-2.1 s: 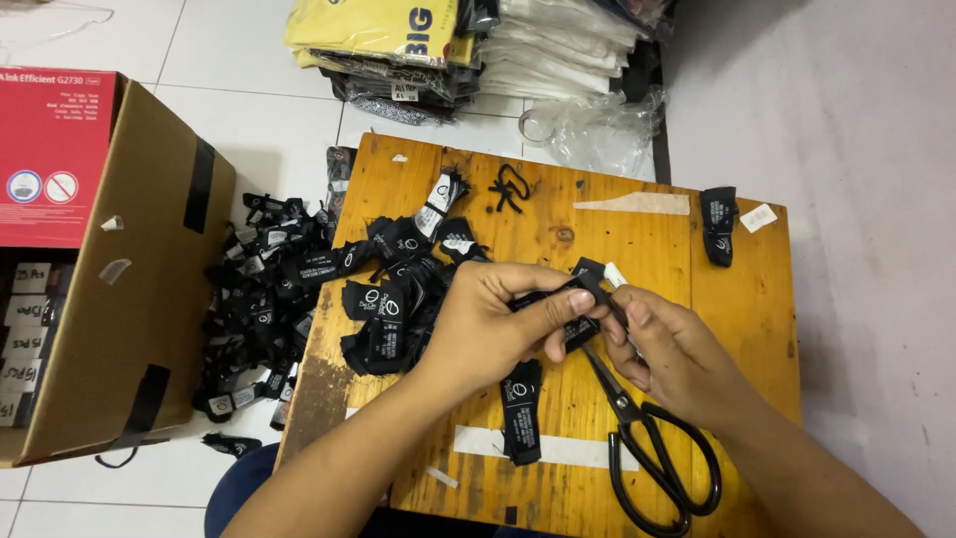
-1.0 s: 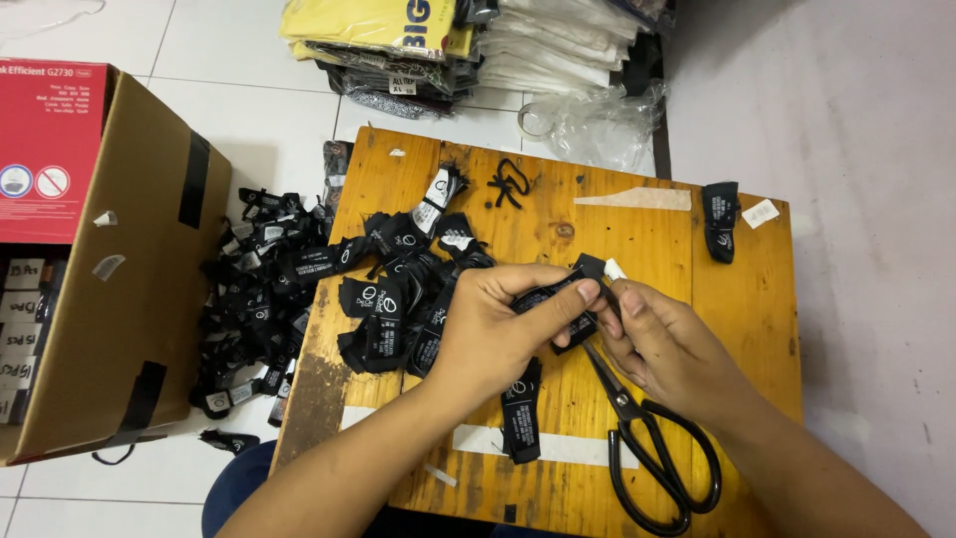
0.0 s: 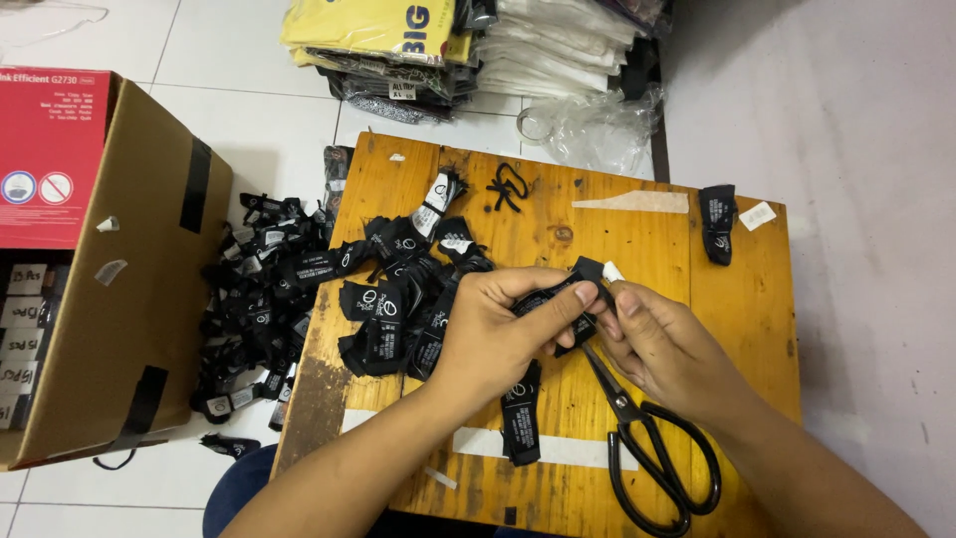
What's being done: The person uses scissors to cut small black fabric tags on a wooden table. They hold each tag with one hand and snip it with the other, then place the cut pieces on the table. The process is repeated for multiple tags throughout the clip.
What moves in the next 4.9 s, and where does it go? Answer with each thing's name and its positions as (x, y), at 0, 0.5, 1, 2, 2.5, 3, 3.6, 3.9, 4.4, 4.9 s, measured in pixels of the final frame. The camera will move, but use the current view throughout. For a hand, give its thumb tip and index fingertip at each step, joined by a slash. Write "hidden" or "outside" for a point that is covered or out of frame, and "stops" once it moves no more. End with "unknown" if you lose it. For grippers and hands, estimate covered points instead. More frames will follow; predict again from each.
small black thread snips: (611, 305) (614, 307) (612, 306) (634, 317) (624, 321) (620, 324) (619, 316) stops
left hand: (596, 290)/(597, 284) (597, 301)/(597, 289) (596, 303)/(595, 289) (592, 292)/(592, 266) (584, 281)/(589, 267) (589, 292)/(595, 277) stops
right hand: (630, 290)/(611, 345) (632, 288)/(613, 343) (628, 289)/(611, 343) (647, 283)/(615, 334) (635, 284)/(595, 325) (631, 288)/(600, 335) (628, 287)/(603, 335) stops

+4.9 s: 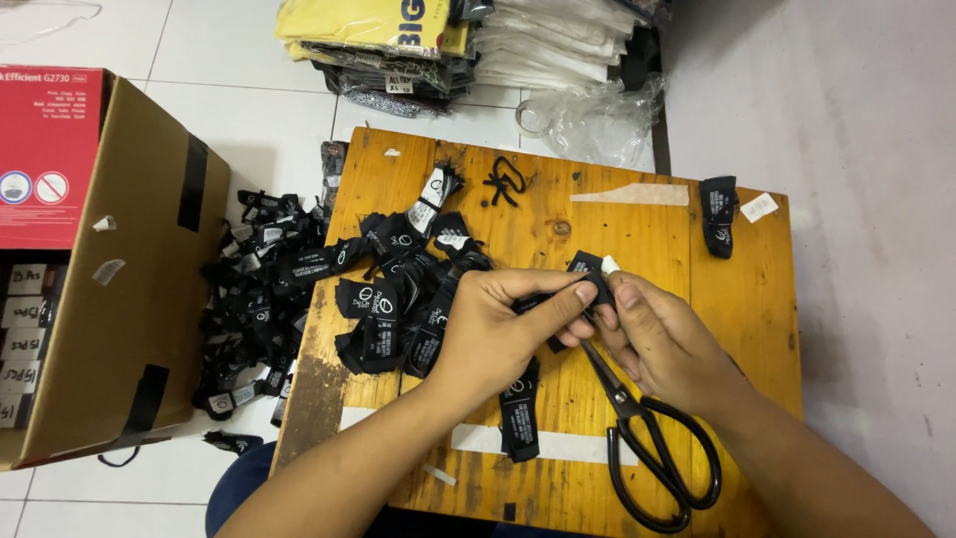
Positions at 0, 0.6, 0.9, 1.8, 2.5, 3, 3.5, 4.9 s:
small black thread snips: (615, 308) (615, 308) (615, 308) (668, 274) (672, 297) (661, 296) (674, 288) (608, 300)
black fabric tag with white print: (565, 291) (563, 291) (565, 291) (583, 289) (585, 309) (577, 301) (583, 310) (548, 286)
left hand: (589, 296)/(597, 276) (589, 292)/(596, 276) (590, 294)/(596, 276) (601, 313)/(596, 262) (598, 334)/(596, 321) (609, 318)/(610, 303) (596, 327)/(608, 314) (577, 293)/(581, 286)
right hand: (630, 281)/(606, 334) (629, 279)/(606, 334) (628, 281)/(608, 337) (623, 291)/(622, 273) (600, 323)/(605, 287) (605, 318)/(605, 303) (620, 302)/(616, 290) (626, 279)/(604, 342)

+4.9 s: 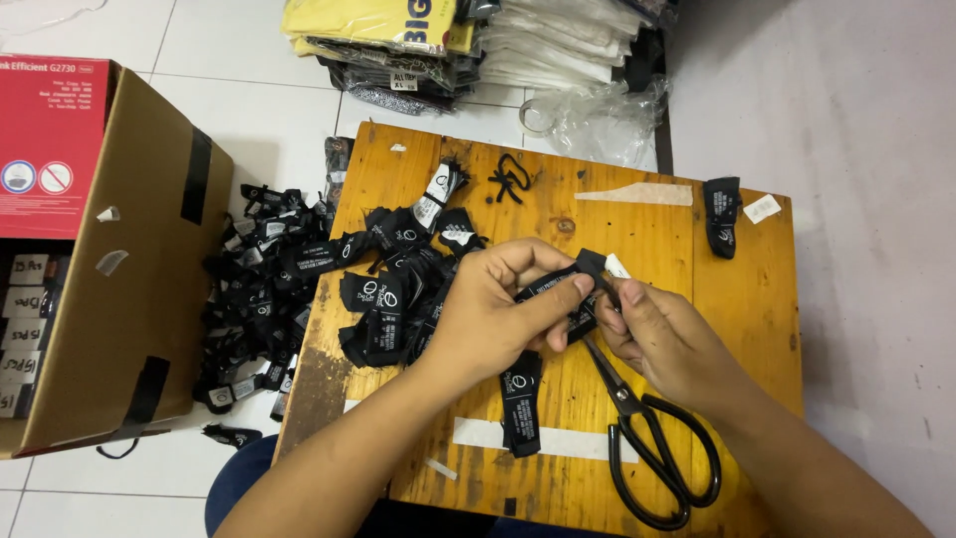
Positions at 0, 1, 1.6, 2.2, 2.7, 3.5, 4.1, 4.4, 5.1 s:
small black thread snips: (614, 296) (615, 295) (617, 302) (664, 283) (694, 259) (649, 286) (645, 283) (650, 301) (636, 334)
black fabric tag with white print: (556, 281) (559, 281) (572, 296) (596, 291) (642, 283) (619, 343) (590, 326) stops
black fabric tag with white print: (520, 403) (520, 403) (520, 403) (520, 403) (520, 403) (520, 403) (522, 404) (538, 399) (571, 338)
left hand: (585, 288)/(589, 281) (585, 293)/(587, 284) (591, 309)/(598, 298) (592, 287)/(602, 262) (553, 317)/(560, 319) (581, 344)/(545, 346) (515, 377)/(520, 366) (532, 373)/(528, 373) (566, 296)/(569, 325)
right hand: (632, 275)/(609, 338) (638, 274)/(617, 337) (637, 277)/(619, 340) (609, 292)/(615, 274) (655, 274)/(649, 263) (611, 291)/(600, 287) (603, 296)/(605, 289) (606, 301)/(600, 299) (572, 361)/(575, 352)

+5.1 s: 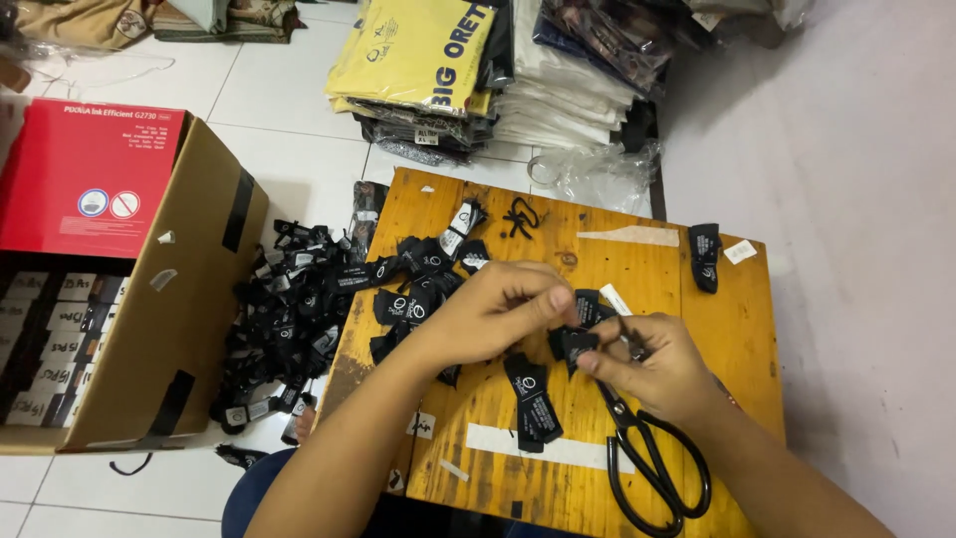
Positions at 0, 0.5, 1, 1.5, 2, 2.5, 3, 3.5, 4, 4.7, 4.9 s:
small black thread snips: (630, 342) (661, 314) (682, 312) (669, 309) (676, 304) (639, 317) (614, 310) stops
black fabric tag with white print: (575, 342) (596, 308) (603, 315) (602, 323) (598, 315) (560, 287) (562, 293) stops
left hand: (572, 298)/(574, 325) (609, 318)/(612, 307) (611, 331)/(619, 324) (605, 336)/(611, 339) (603, 325)/(610, 326) (587, 288)/(593, 281) (589, 288)/(594, 286) (587, 306)/(592, 300) stops
right hand: (576, 365)/(578, 357) (607, 329)/(615, 313) (616, 314)/(623, 300) (610, 316)/(610, 303) (621, 315)/(622, 300) (648, 288)/(608, 325) (629, 296)/(609, 342) (629, 296)/(616, 351) stops

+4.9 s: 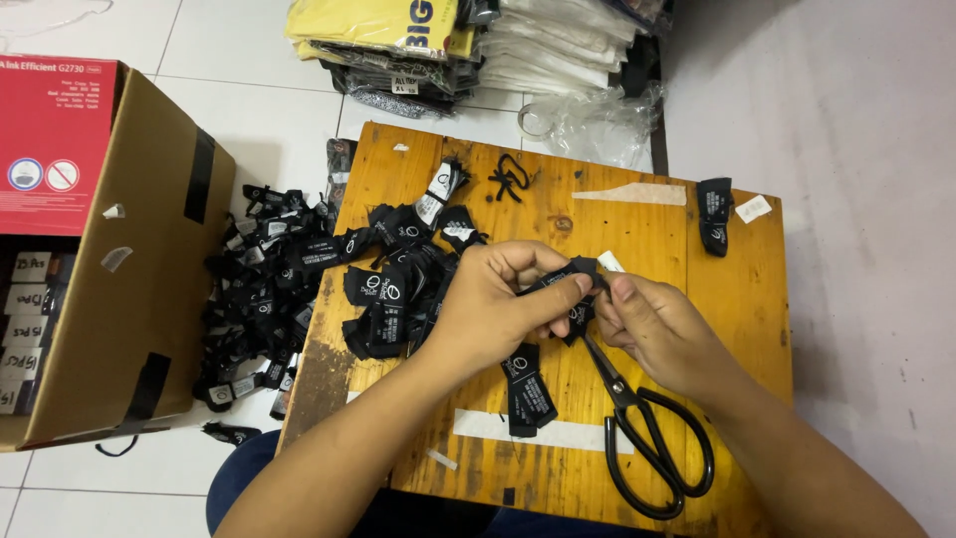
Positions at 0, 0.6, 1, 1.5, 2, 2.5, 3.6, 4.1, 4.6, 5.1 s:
small black thread snips: (605, 285) (605, 286) (606, 284) (604, 285) (607, 287) (604, 289) (603, 288) (606, 290) (606, 291) (636, 298)
left hand: (583, 290)/(587, 283) (586, 289)/(591, 286) (587, 295)/(590, 288) (587, 292)/(591, 286) (588, 298)/(591, 286) (590, 300)/(590, 288) (590, 301)/(592, 286) (592, 302)/(594, 286) (594, 303)/(594, 290) (583, 273)/(588, 260)
right hand: (626, 274)/(617, 330) (625, 272)/(623, 333) (626, 270)/(618, 328) (621, 271)/(620, 332) (626, 270)/(618, 329) (624, 272)/(622, 333) (618, 274)/(624, 337) (621, 272)/(625, 334) (623, 271)/(624, 339) (647, 264)/(610, 318)

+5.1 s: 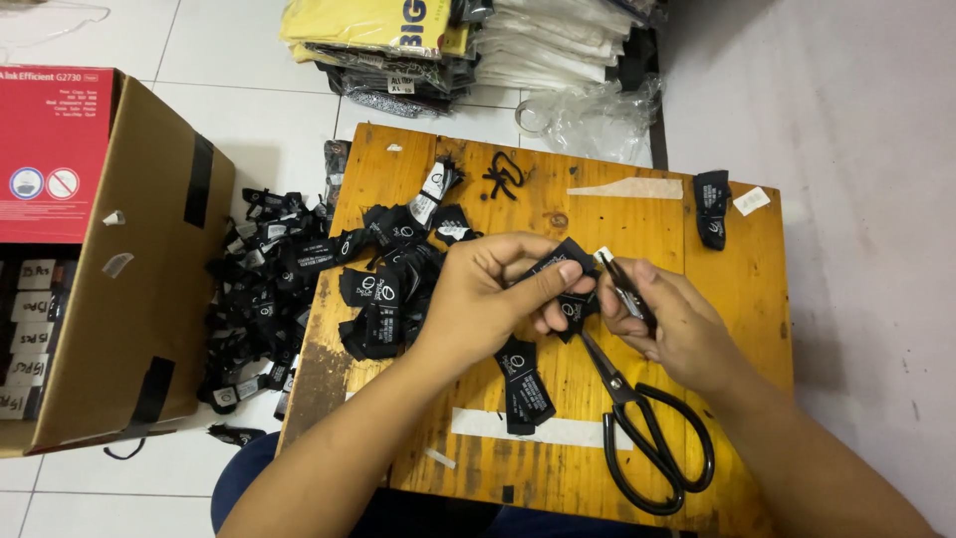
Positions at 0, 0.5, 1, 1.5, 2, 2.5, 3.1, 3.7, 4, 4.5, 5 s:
small black thread snips: (629, 294) (609, 283) stops
left hand: (573, 271)/(578, 257) (568, 272)/(576, 258) (574, 280)/(581, 264) (576, 282)/(583, 265) (578, 285)/(582, 265) (576, 287)/(581, 270) (574, 287)/(582, 270) (575, 287)/(583, 270) (575, 290)/(582, 271) (577, 288)/(581, 272) (569, 277)/(574, 265)
right hand: (639, 260)/(604, 315) (625, 268)/(592, 304) (621, 269)/(597, 313) (620, 270)/(601, 319) (620, 270)/(605, 321) (619, 273)/(605, 320) (617, 271)/(605, 321) (620, 267)/(609, 320) (618, 270)/(606, 323) (616, 271)/(606, 324) (624, 266)/(608, 318)

